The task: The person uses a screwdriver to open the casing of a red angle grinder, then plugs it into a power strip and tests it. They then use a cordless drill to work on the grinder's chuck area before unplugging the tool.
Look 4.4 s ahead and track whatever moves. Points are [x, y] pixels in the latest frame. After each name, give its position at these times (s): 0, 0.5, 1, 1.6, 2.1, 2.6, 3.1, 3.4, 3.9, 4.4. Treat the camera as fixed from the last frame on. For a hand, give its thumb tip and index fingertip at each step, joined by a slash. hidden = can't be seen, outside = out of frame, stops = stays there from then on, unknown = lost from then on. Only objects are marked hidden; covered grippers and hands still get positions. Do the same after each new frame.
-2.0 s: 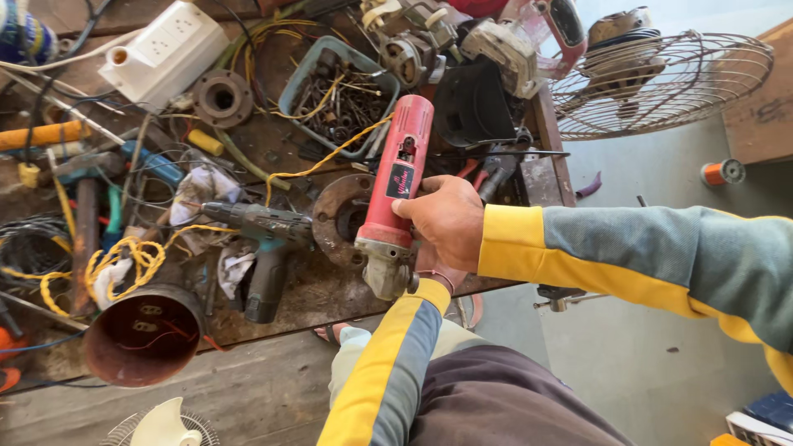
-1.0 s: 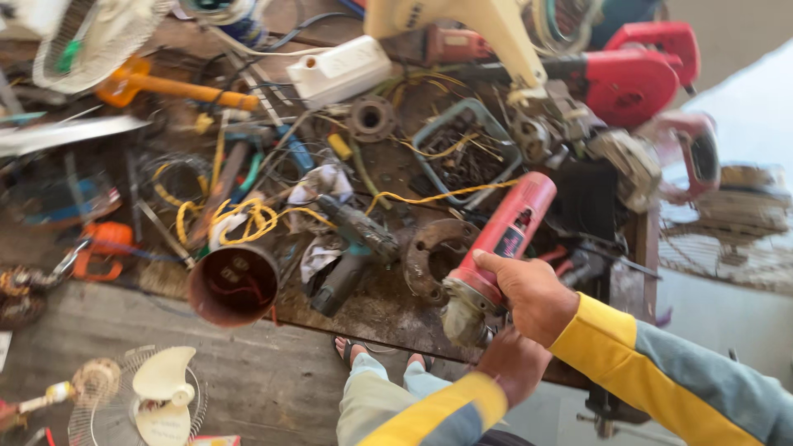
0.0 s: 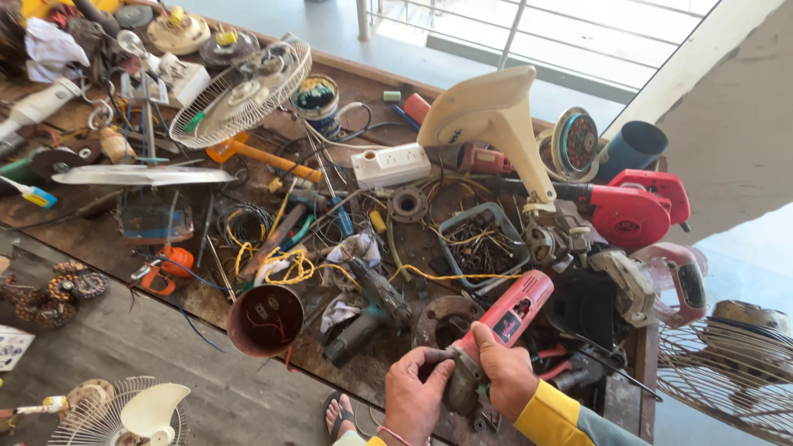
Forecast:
teal cordless drill: [375, 300] [375, 300] [375, 300] [385, 301] [349, 407] [360, 409] [360, 404] [360, 400] [363, 395] [341, 405]
left hand: [452, 362]/[451, 359] [459, 356]/[450, 361] [454, 346]/[441, 342] [387, 333]/[369, 307] [363, 424]/[378, 406] [367, 425]/[385, 417] [367, 420]/[384, 424] [368, 416]/[383, 421] [370, 412]/[386, 419] [341, 421]/[366, 413]
right hand: [479, 323]/[478, 342] [479, 321]/[473, 340] [484, 318]/[512, 346] [481, 315]/[502, 343] [471, 312]/[501, 343] [466, 311]/[489, 337] [466, 316]/[499, 341] [467, 314]/[503, 339] [467, 318]/[496, 342] [474, 314]/[490, 343]

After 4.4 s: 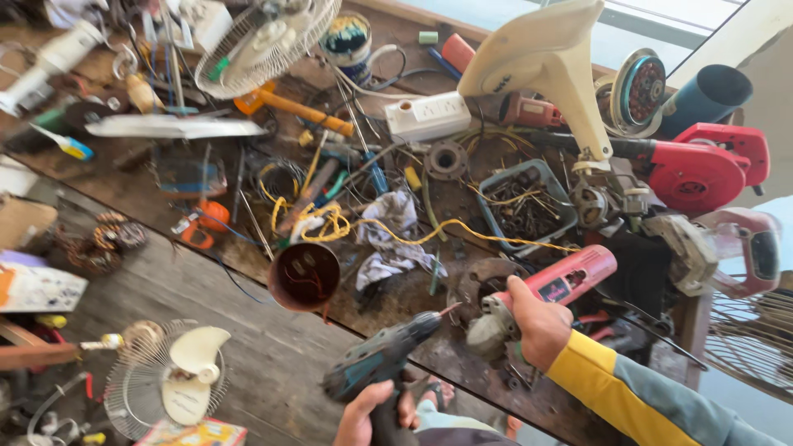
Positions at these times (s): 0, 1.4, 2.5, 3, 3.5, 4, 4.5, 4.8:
red angle grinder: [543, 295] [495, 279] [494, 277] [487, 293] [487, 293] [487, 293] [472, 294] [473, 295]
teal cordless drill: [378, 362] hidden [363, 170] stops
small black switch cover: hidden hidden hidden [551, 373] [510, 340] [446, 276] [440, 247] [441, 257]
left hand: [382, 379]/[405, 371] [521, 269]/[550, 285] [485, 298]/[502, 236] [413, 316]/[417, 288] [483, 348]/[512, 323] [429, 289]/[447, 270] [428, 272]/[435, 257] [427, 271]/[435, 254]
right hand: [514, 279]/[528, 308] [498, 300]/[488, 310] [537, 373]/[530, 377] [556, 369]/[549, 371] [485, 357]/[480, 361] [452, 302]/[450, 304] [462, 297]/[457, 309] [456, 289]/[453, 303]

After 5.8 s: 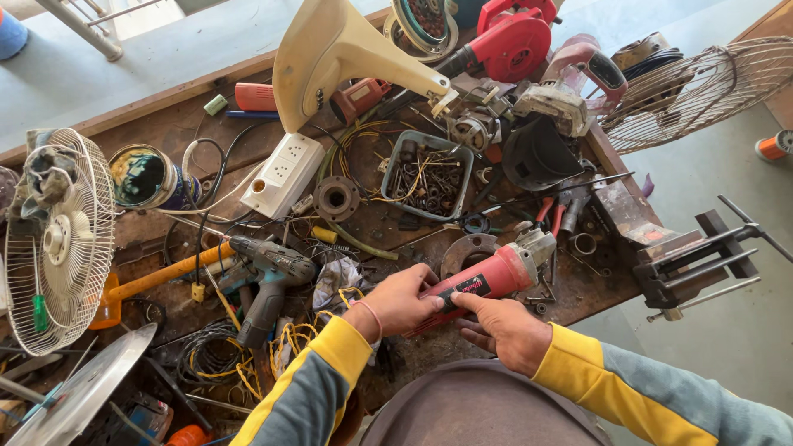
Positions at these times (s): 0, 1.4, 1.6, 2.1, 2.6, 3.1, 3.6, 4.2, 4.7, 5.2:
red angle grinder: [481, 281] [480, 254] [490, 250] [469, 269] [477, 269] stops
teal cordless drill: [273, 268] [273, 268] [273, 268] [273, 268] [273, 268] [273, 268] [289, 260] [245, 291] [341, 387] [329, 383]
small black switch cover: [447, 299] [447, 276] [450, 290] stops
small screw: hidden hidden hidden hidden hidden hidden hidden [460, 326] [432, 326] [425, 327]
left hand: [437, 302]/[432, 285] [464, 283]/[453, 259] [476, 278]/[456, 249] [425, 324]/[410, 303] [412, 378]/[396, 375] [429, 361]/[412, 344] [322, 295]/[300, 286] [272, 300]/[255, 289] [348, 420]/[336, 373] [345, 421]/[334, 371]
right hand: [457, 298]/[462, 300] [471, 272]/[466, 283] [506, 282]/[502, 296] [567, 256]/[568, 262] [572, 237]/[570, 238] [565, 262]/[564, 264] [551, 304]/[546, 311] [468, 320]/[457, 327] [447, 316]/[439, 322] [442, 317]/[432, 323]

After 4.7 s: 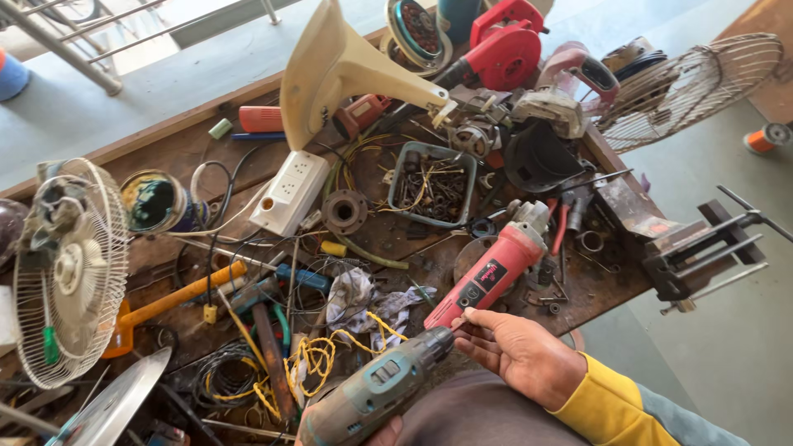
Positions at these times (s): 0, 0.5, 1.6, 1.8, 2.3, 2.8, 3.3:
red angle grinder: [492, 270] [492, 270] [492, 270] [492, 269] [487, 270] [486, 276] [499, 288]
teal cordless drill: [372, 394] [360, 390] [391, 350] [404, 327] [418, 309] [417, 312] [404, 311]
small screw: [460, 322] [453, 323] [467, 297] hidden hidden hidden hidden
left hand: [389, 417]/[373, 373] [385, 419]/[371, 371] [425, 365]/[416, 331] [447, 338]/[438, 307] [446, 316]/[435, 304] [444, 317]/[431, 310] [448, 325]/[432, 302]
right hand: [474, 312]/[467, 319] [469, 313]/[460, 320] [477, 288]/[489, 302] [477, 285]/[484, 299] [475, 287]/[482, 300] [473, 290]/[477, 301] [479, 287]/[483, 302]

